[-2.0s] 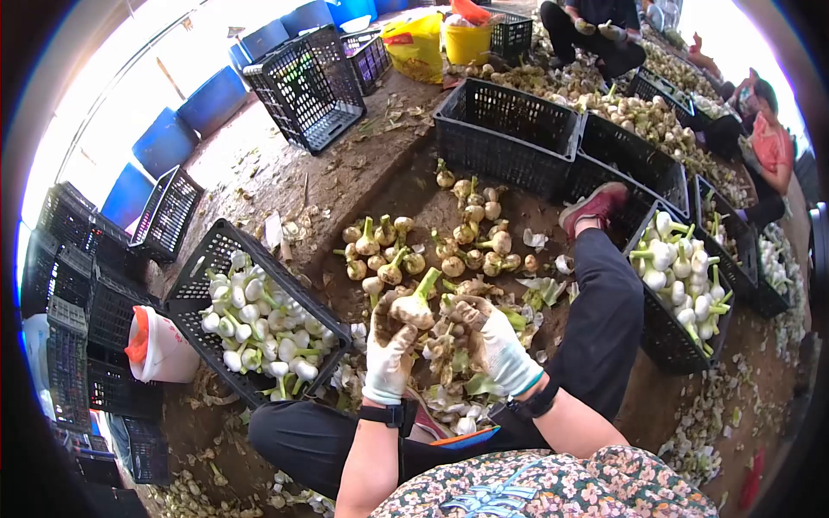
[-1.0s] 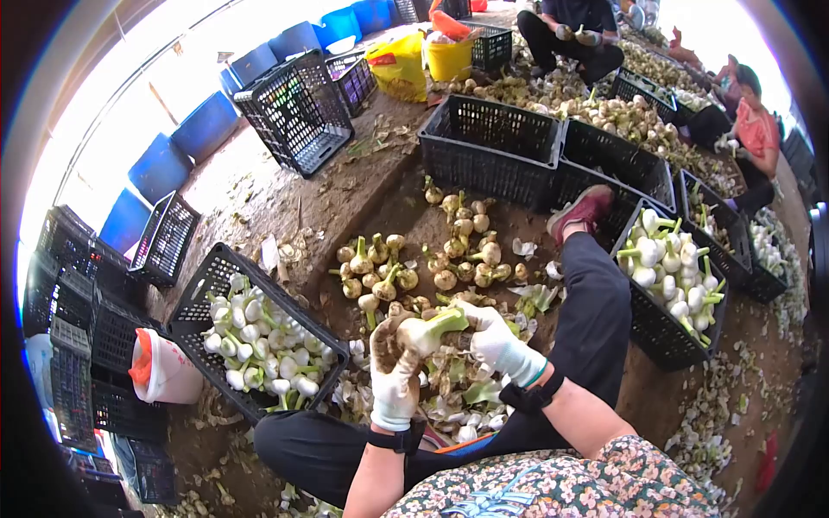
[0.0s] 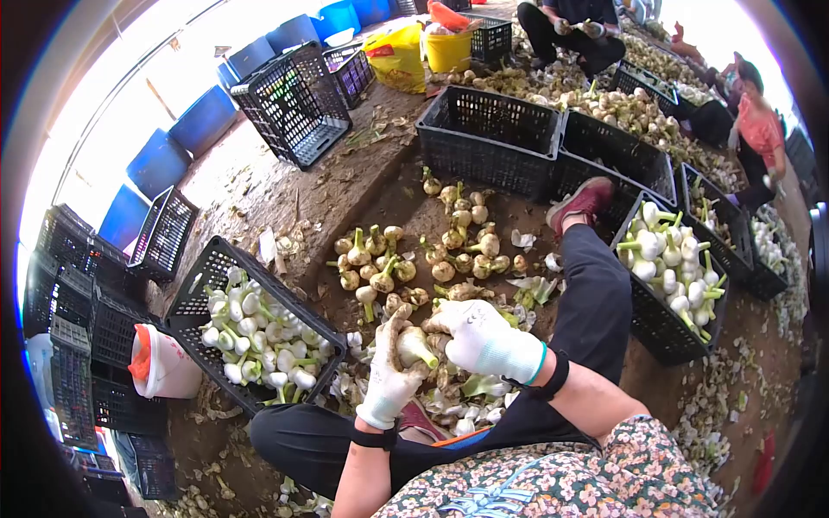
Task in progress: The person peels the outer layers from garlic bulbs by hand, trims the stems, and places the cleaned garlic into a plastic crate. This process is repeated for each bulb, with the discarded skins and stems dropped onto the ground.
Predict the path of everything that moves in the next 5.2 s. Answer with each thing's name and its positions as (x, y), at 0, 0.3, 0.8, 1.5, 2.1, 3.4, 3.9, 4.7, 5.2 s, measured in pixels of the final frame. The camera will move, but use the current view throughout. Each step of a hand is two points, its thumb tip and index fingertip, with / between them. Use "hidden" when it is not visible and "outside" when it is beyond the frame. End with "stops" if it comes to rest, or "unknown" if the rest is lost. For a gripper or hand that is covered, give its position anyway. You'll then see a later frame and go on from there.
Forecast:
garlic bulb with green stem: (413, 344) (404, 337) (384, 338) (392, 315) (397, 327) (399, 331) (382, 333) (378, 342) (272, 310)
left hand: (427, 365)/(409, 314) (419, 352)/(391, 310) (353, 330)/(367, 314) (403, 333)/(384, 302) (414, 342)/(385, 312) (416, 334)/(400, 309) (382, 344)/(362, 317) (361, 337)/(367, 322) (248, 323)/(267, 297)
right hand: (435, 341)/(431, 330) (428, 331)/(426, 320) (451, 313)/(454, 305) (419, 296)/(413, 296) (413, 323)/(405, 310) (424, 336)/(417, 326) (441, 326)/(445, 304) (413, 323)/(414, 314) (466, 319)/(468, 311)

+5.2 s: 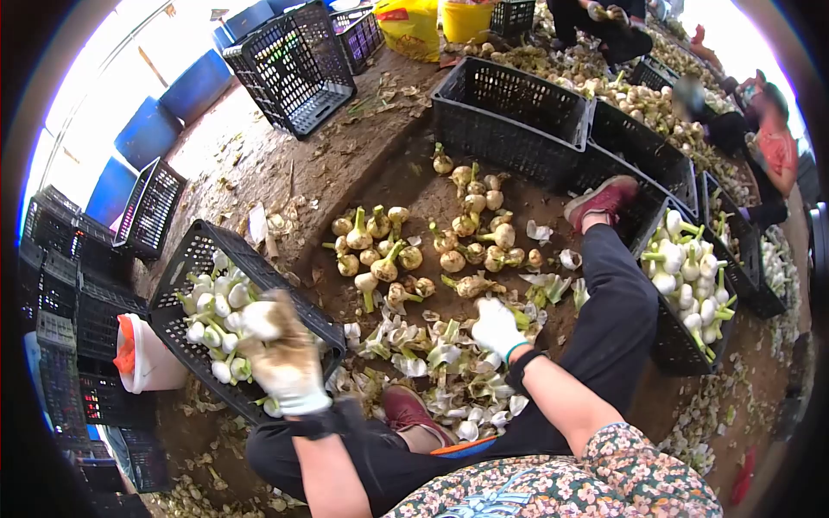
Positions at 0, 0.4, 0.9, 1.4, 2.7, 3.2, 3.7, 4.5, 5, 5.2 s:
garlic bulb with green stem: (471, 286) (457, 298) (431, 326) (433, 341) (444, 345) (430, 361) (431, 366) (382, 345) (351, 335) (201, 283)
left hand: (235, 335)/(256, 303) (384, 324)/(385, 318) (445, 345)/(418, 305) (448, 354)/(411, 314) (463, 354)/(433, 317) (448, 376)/(419, 322) (446, 384)/(420, 324) (367, 336)/(378, 325) (316, 336)/(331, 315) (232, 345)/(245, 310)
right hand: (478, 320)/(480, 310) (448, 300)/(453, 287) (447, 330)/(443, 311) (453, 331)/(442, 313) (481, 354)/(464, 338) (462, 355)/(458, 337) (450, 351)/(445, 336) (435, 320)/(431, 317) (437, 323)/(436, 310) (398, 296)/(400, 276)

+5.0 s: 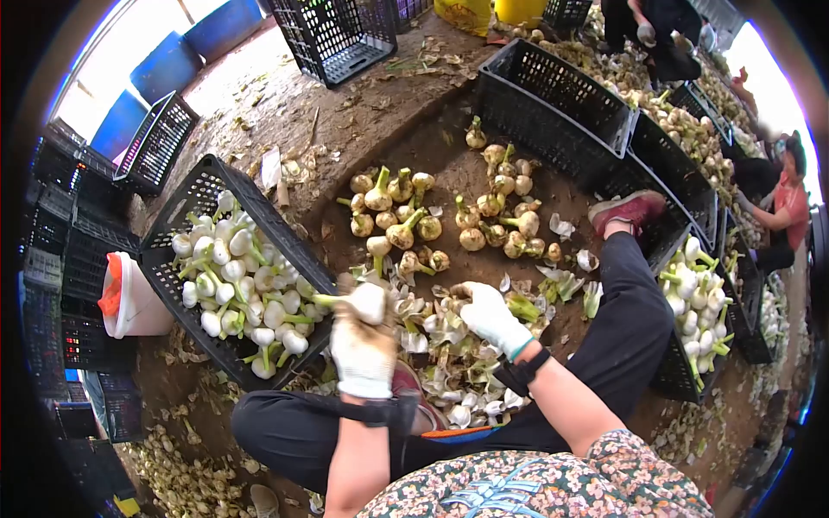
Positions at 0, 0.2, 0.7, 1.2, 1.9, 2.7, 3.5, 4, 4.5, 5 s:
garlic bulb with green stem: (367, 303) (206, 225) hidden hidden hidden hidden hidden hidden hidden hidden
garlic bulb with green stem: (409, 262) (410, 263) (390, 300) (432, 331) (452, 344) (447, 345) (445, 368) (425, 355) (435, 365) (425, 351)
left hand: (327, 300)/(346, 278) (233, 303)/(254, 262) (382, 294)/(389, 286) (450, 345)/(417, 294) (460, 356)/(437, 305) (456, 362)/(428, 310) (466, 382)/(445, 318) (447, 359)/(416, 324) (456, 374)/(442, 330) (406, 353)/(401, 328)
right hand: (454, 303)/(455, 288) (413, 266)/(417, 245) (401, 321)/(395, 288) (451, 326)/(440, 307) (466, 333)/(452, 316) (491, 318)/(485, 305) (478, 355)/(468, 336) (458, 345)/(454, 326) (462, 350)/(455, 328) (470, 322)/(475, 304)

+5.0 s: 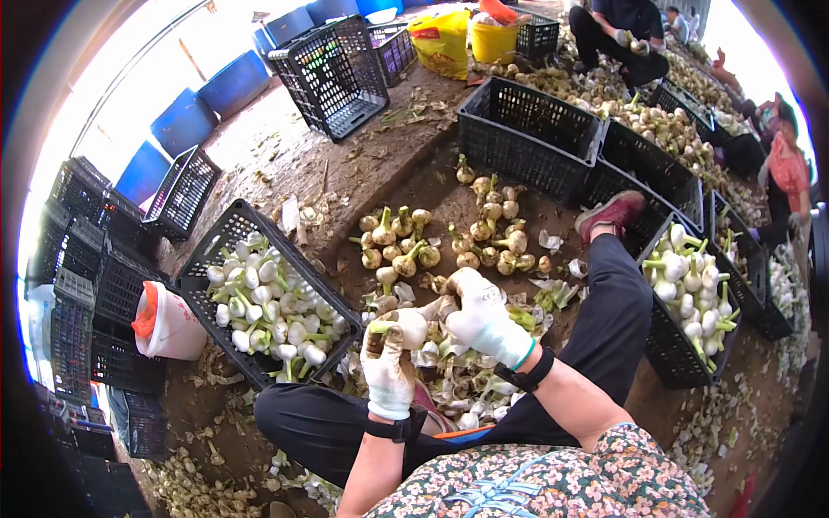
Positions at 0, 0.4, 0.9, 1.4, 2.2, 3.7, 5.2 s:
garlic bulb with green stem: (408, 328) (378, 327) hidden hidden hidden hidden hidden
small garlic bulb with stem: (440, 284) (440, 284) (422, 269) (405, 304) (430, 322) (386, 328) hidden
large garlic bulb with long stem: (404, 264) (404, 264) (404, 264) (404, 264) (404, 264) (404, 264) (410, 306)
left hand: (394, 330)/(391, 314) (350, 323)/(365, 312) (370, 305)/(357, 295) (426, 322)/(397, 296) (427, 321)/(416, 297) (406, 331)/(389, 313) (428, 331)/(387, 284)
right hand: (446, 307)/(449, 293) (473, 352)/(476, 355) (427, 279)/(425, 279) (414, 300)/(408, 290) (465, 327)/(439, 306) (426, 327)/(425, 317) (421, 292)/(407, 279)

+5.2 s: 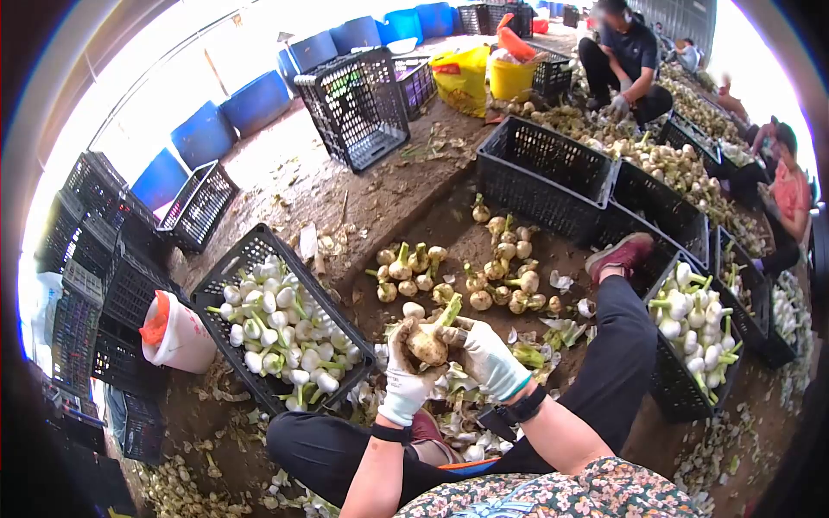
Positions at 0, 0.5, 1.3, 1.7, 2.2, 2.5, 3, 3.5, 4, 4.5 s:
large garlic bulb with long stem: (427, 342) (438, 356) (433, 386) (437, 389) (420, 371) (416, 373) (555, 318) (702, 313) hidden hidden
pale garlic bulb with thick stem: (413, 311) (413, 311) (413, 311) (413, 311) (413, 311) (413, 311) (412, 311) (412, 311) (485, 305) (499, 336)
left hand: (445, 367)/(408, 322) (456, 384)/(422, 337) (446, 421)/(416, 353) (463, 410)/(431, 353) (419, 367)/(405, 357) (384, 366)/(399, 346) (473, 310)/(476, 286) (426, 310)/(403, 295) (497, 313)/(480, 275) (512, 370)/(509, 327)
right hand: (443, 331)/(429, 317) (475, 371)/(470, 346) (489, 359)/(494, 336) (471, 394)/(465, 383) (446, 382)/(447, 371) (479, 341)/(484, 328) (584, 307)/(581, 289) (702, 307)/(709, 300) (515, 308)/(498, 313) (543, 339)/(521, 326)

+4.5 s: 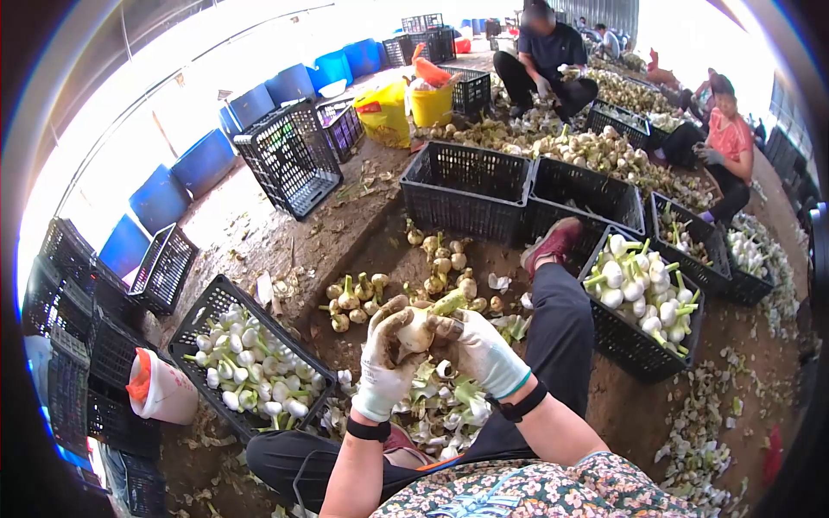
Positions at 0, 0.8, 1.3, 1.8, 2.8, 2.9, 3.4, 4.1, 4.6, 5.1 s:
pale garlic bulb with thick stem: (414, 329) (433, 327) (447, 336) (421, 343) (421, 341) (423, 336) (396, 329) (431, 340) (420, 342) (429, 354)
left hand: (427, 353)/(409, 314) (451, 357)/(429, 324) (464, 351)/(431, 319) (434, 352)/(431, 329) (431, 357)/(408, 333) (429, 344)/(407, 330) (374, 324)/(377, 315) (419, 333)/(428, 340) (399, 323)/(418, 324) (405, 334)/(426, 339)
right hand: (438, 318)/(422, 313) (461, 330)/(452, 315) (470, 338)/(465, 329) (446, 353)/(436, 346) (446, 347)/(446, 335) (440, 355)/(440, 343) (483, 319)/(483, 314) (436, 355)/(436, 341) (500, 315)/(497, 313) (436, 367)/(443, 359)

